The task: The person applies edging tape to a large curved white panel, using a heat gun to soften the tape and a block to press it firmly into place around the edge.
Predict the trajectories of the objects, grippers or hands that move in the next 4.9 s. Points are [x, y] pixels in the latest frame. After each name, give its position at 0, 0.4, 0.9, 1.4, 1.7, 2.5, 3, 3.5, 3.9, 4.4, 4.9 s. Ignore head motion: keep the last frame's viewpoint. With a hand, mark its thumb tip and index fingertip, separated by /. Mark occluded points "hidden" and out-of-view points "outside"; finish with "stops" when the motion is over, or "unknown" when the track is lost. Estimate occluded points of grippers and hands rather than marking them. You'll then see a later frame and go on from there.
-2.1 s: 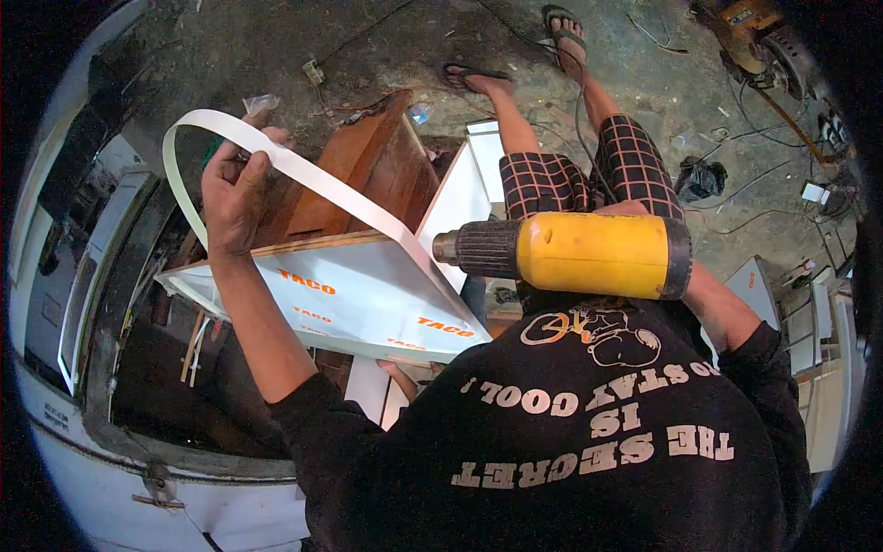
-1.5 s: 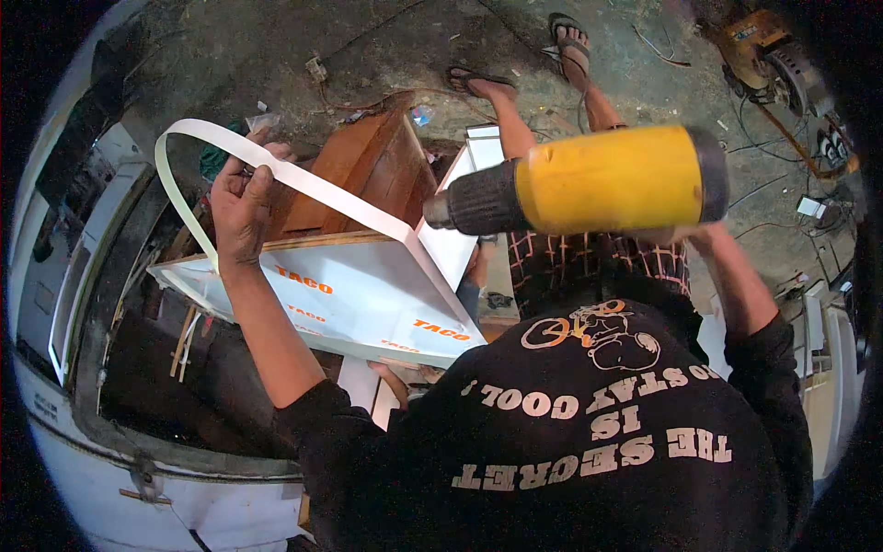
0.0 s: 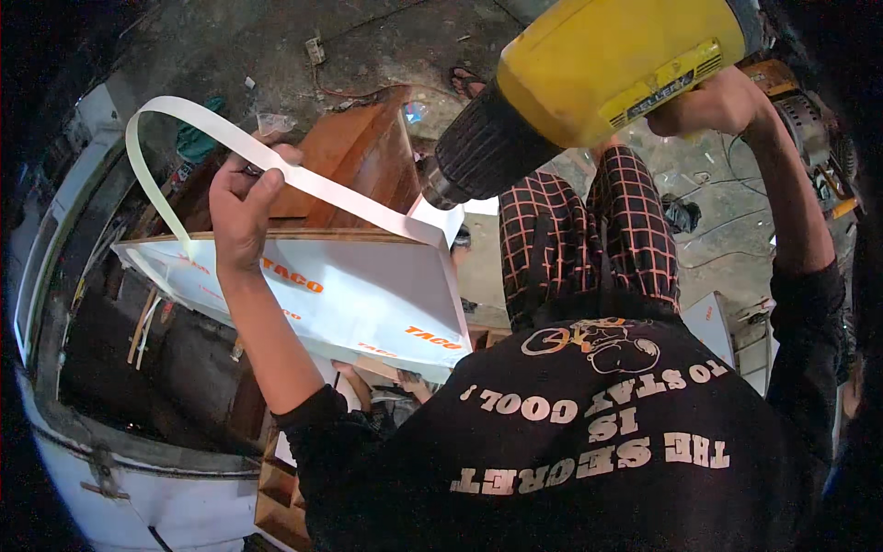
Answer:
yellow heat gun: [593, 80] [592, 78] [588, 75] [580, 72] [577, 72] [528, 68] outside [591, 29] [590, 29] [604, 34] [634, 72]
white edging tape strip: [174, 105] [171, 116] [174, 117] [171, 122] [170, 122] [165, 126] [175, 118] [169, 122] [170, 123] [168, 129] [162, 134]
left hand: [277, 170]/[274, 137] [274, 181]/[272, 145] [285, 191]/[278, 157] [291, 200]/[281, 168] [288, 204]/[280, 174] [298, 219]/[288, 187] [305, 225]/[296, 194] [304, 230]/[295, 208] [307, 235]/[298, 214] [304, 234]/[295, 207] [309, 229]/[253, 198]
right hand: [668, 123]/[651, 101] [656, 122]/[639, 99] [660, 118]/[644, 92] [652, 117]/[631, 97] [647, 115]/[628, 92] [604, 103]/[581, 86] [608, 47]/[602, 28] [633, 83]/[624, 48] [631, 89]/[622, 54] [640, 99]/[631, 63] [675, 138]/[665, 109]

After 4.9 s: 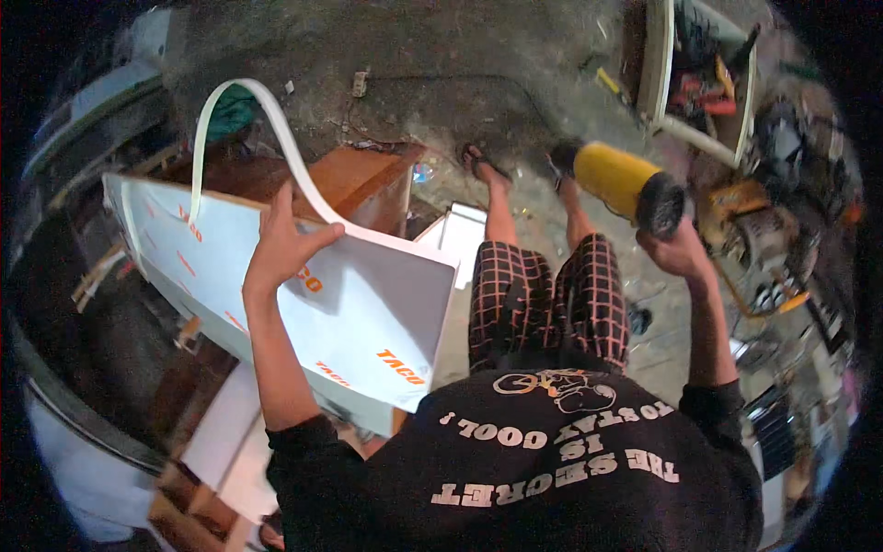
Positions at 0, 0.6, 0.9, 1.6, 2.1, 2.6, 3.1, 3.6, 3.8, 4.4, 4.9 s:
yellow heat gun: [621, 182] [828, 181] hidden [723, 58] [741, 73] [730, 71] [724, 83] [725, 88] [722, 87] [724, 97] [738, 103]
white edging tape strip: [251, 84] [208, 132] [201, 141] [182, 161] [173, 164] [183, 144] [186, 135] [180, 137] [185, 132] stops
left hand: [337, 230]/[293, 185] [351, 223]/[290, 200] [348, 221]/[280, 203] [465, 279]/[393, 268] [476, 281]/[383, 280] [441, 266]/[362, 283] [457, 269]/[373, 290] [436, 277]/[357, 278] [466, 279]/[386, 260] [454, 264]/[356, 265] [316, 250]/[251, 284]
right hand: [640, 233]/[637, 212] [780, 239]/[784, 205] unknown

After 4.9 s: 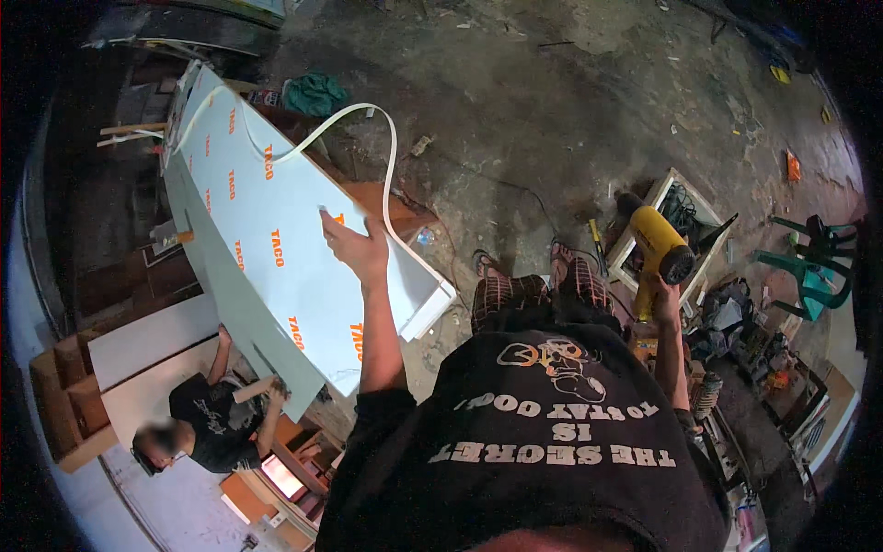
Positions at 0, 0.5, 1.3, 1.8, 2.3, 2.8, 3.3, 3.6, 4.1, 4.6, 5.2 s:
yellow heat gun: [655, 239] [647, 224] [639, 229] [627, 228] [632, 223] [627, 195] [613, 193] [633, 243] [612, 264] [570, 332] [572, 348]
white edging tape strip: [363, 105] [363, 107] [372, 105] [373, 107] [361, 128] stops
left hand: [378, 218]/[328, 210] [412, 249]/[358, 235] [436, 271]/[381, 249] [444, 280]/[417, 246] [428, 314]/[389, 288] [394, 343]/[385, 343] [449, 291]/[458, 289] [455, 294]/[454, 292] [464, 310]/[458, 306] [445, 296]/[411, 262] [443, 292]/[407, 263]
right hand: [654, 268]/[654, 254] [646, 256]/[644, 246] [637, 262]/[636, 249] [634, 260]/[632, 245] [637, 254]/[634, 242] [638, 231]/[633, 220] [627, 227]/[624, 216] [644, 270]/[644, 258] [610, 302]/[614, 288] [551, 367]/[561, 356] [548, 380]/[554, 373]

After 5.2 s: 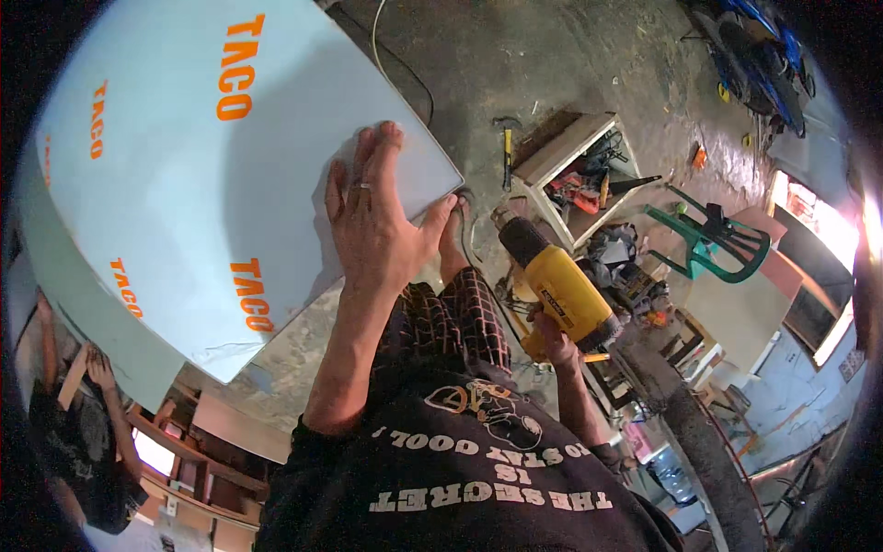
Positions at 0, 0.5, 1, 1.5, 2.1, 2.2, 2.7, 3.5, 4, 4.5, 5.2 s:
yellow heat gun: [561, 286] [573, 264] [587, 263] [561, 285] [611, 172] [626, 134] [585, 142] [502, 237] [491, 248] [520, 253] [514, 258]
left hand: [441, 198]/[399, 131] [256, 243]/[272, 249] [310, 298]/[317, 312] [271, 145]/[274, 138] [407, 222]/[364, 159] [406, 226]/[363, 166] [371, 216]/[331, 173] [189, 239]/[159, 215] stops
right hand: [532, 324]/[532, 314] [559, 302]/[568, 289] [579, 274]/[588, 261] [557, 288]/[558, 286] [609, 176]/[613, 164] [623, 152]/[626, 142] [597, 170]/[595, 161] [485, 289]/[483, 265] [471, 300]/[470, 276] [496, 292]/[495, 280] [495, 294]/[497, 272]

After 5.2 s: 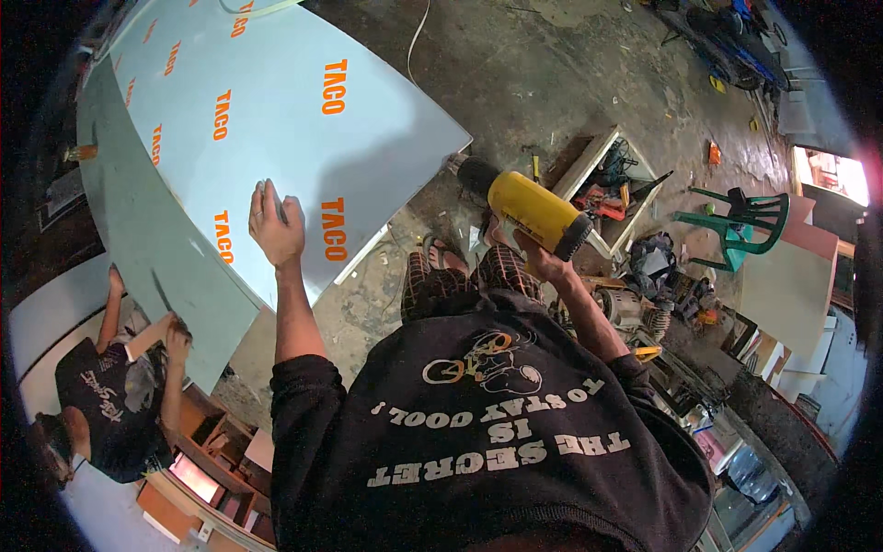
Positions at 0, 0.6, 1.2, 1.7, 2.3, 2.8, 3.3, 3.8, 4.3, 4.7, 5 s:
yellow heat gun: [526, 207] [511, 242] [647, 243] [626, 242] [640, 226] [642, 218] [627, 236] [625, 240] [632, 226] [645, 201] [640, 187]
right hand: [516, 236]/[516, 223] [517, 279]/[517, 262] [616, 260]/[617, 256] [596, 260]/[596, 258] [609, 242]/[610, 241] [614, 239]/[611, 239] [599, 255]/[599, 251] [601, 261]/[600, 258] [608, 247]/[604, 240] [620, 225]/[617, 226] [617, 206]/[624, 201]

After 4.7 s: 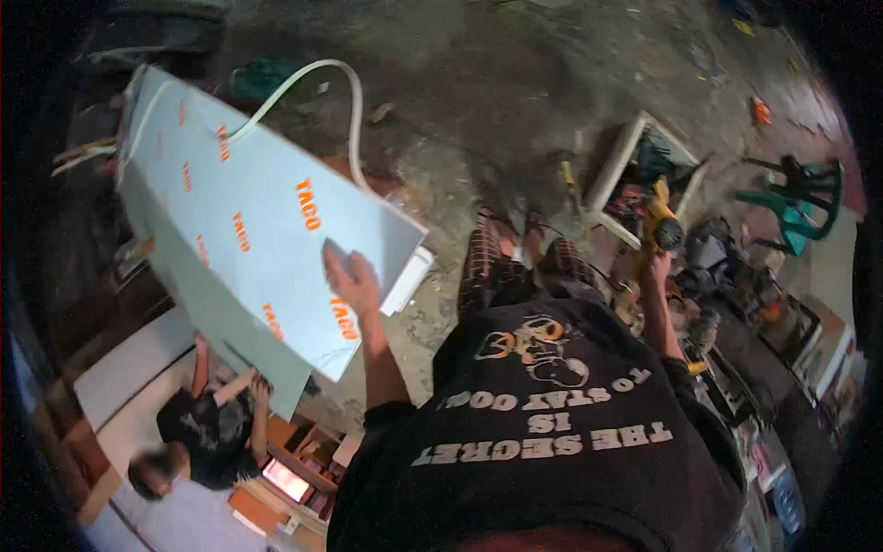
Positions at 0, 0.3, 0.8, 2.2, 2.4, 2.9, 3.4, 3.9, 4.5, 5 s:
yellow heat gun: [661, 221] [654, 206] [654, 190] hidden hidden [632, 181] stops
white edging tape strip: [327, 62] [327, 62] [327, 62] [327, 62] [327, 62] [327, 62] [327, 62] [247, 139] [231, 93] [219, 92]
left hand: [355, 255]/[328, 246] [345, 240]/[319, 234] [347, 250]/[321, 248] [329, 233]/[333, 245] [324, 214]/[326, 219] [294, 136]/[290, 141] [412, 55]/[422, 54] [397, 186]/[412, 193] [341, 167]/[352, 174] [319, 171]/[330, 174]
right hand: [644, 242]/[644, 242] [641, 220]/[650, 211] [654, 206]/[655, 203] [528, 1]/[530, 6] outside outside [221, 57]/[219, 65] [202, 141]/[200, 150] [206, 64]/[206, 69] [201, 66]/[203, 68]

